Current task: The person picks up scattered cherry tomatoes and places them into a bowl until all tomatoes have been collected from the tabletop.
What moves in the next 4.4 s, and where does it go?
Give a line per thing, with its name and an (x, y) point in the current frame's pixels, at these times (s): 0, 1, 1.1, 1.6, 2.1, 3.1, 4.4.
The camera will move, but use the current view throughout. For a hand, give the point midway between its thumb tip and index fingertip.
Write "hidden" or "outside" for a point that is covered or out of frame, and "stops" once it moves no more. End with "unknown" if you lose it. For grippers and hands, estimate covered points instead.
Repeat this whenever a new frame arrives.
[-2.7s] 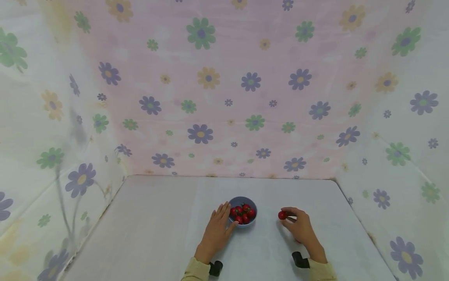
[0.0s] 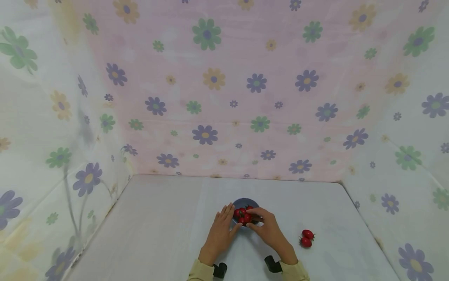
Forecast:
right hand: (242, 218) (245, 219) (245, 220) (253, 223) (265, 226) (301, 231) (304, 231)

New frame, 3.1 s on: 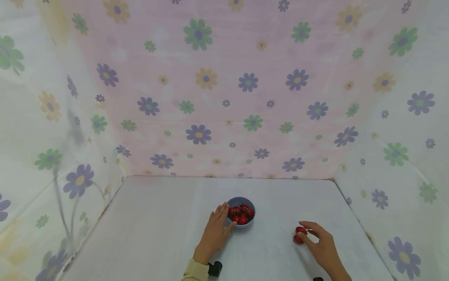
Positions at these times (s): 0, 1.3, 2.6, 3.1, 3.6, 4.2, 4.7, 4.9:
red cherry tomato: (301, 231) (300, 230) (298, 229) (299, 229) (298, 227) (295, 225) (287, 221) (282, 219)
right hand: (294, 227) (297, 228) (292, 230) (293, 230) (292, 228) (288, 225) (281, 221) (276, 219)

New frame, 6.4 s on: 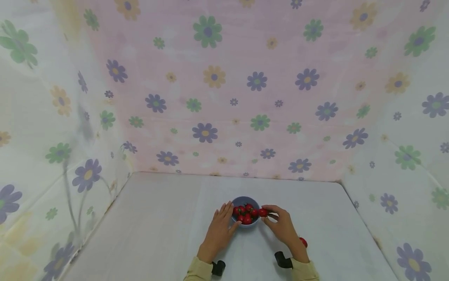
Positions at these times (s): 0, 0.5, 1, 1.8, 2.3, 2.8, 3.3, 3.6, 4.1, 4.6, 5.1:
red cherry tomato: (263, 212) (260, 210) (253, 209) (247, 206) (244, 202) (243, 201) stops
right hand: (257, 212) (254, 210) (248, 210) (241, 206) (238, 202) (237, 201) (236, 202) (237, 201) (238, 202) (239, 207) (245, 211)

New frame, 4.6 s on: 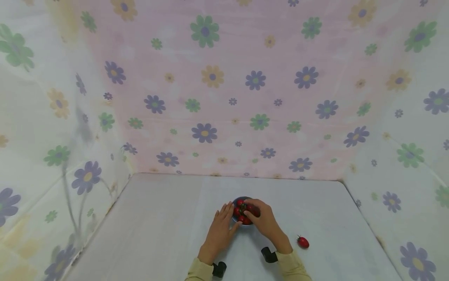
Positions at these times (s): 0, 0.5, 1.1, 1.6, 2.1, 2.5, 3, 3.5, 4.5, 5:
red cherry tomato: (303, 242) (303, 242) (303, 242) (303, 242) (303, 242) (303, 242) (302, 242) (300, 242) (293, 242) (284, 239)
right hand: (239, 207) (245, 211) (265, 222) (276, 227) (285, 232) (292, 235) (295, 241) (294, 243) (286, 243) (277, 240)

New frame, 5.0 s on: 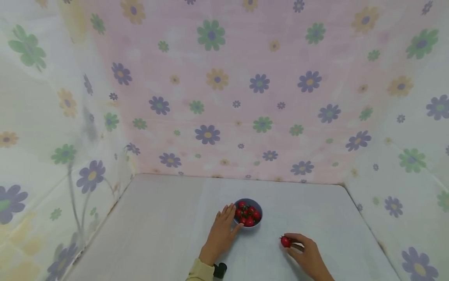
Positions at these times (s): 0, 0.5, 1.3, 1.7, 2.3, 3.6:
red cherry tomato: (286, 241) (276, 237) (264, 225) (257, 218) (249, 212) hidden
right hand: (279, 243) (270, 238) (258, 227) (252, 219) (245, 213) unknown

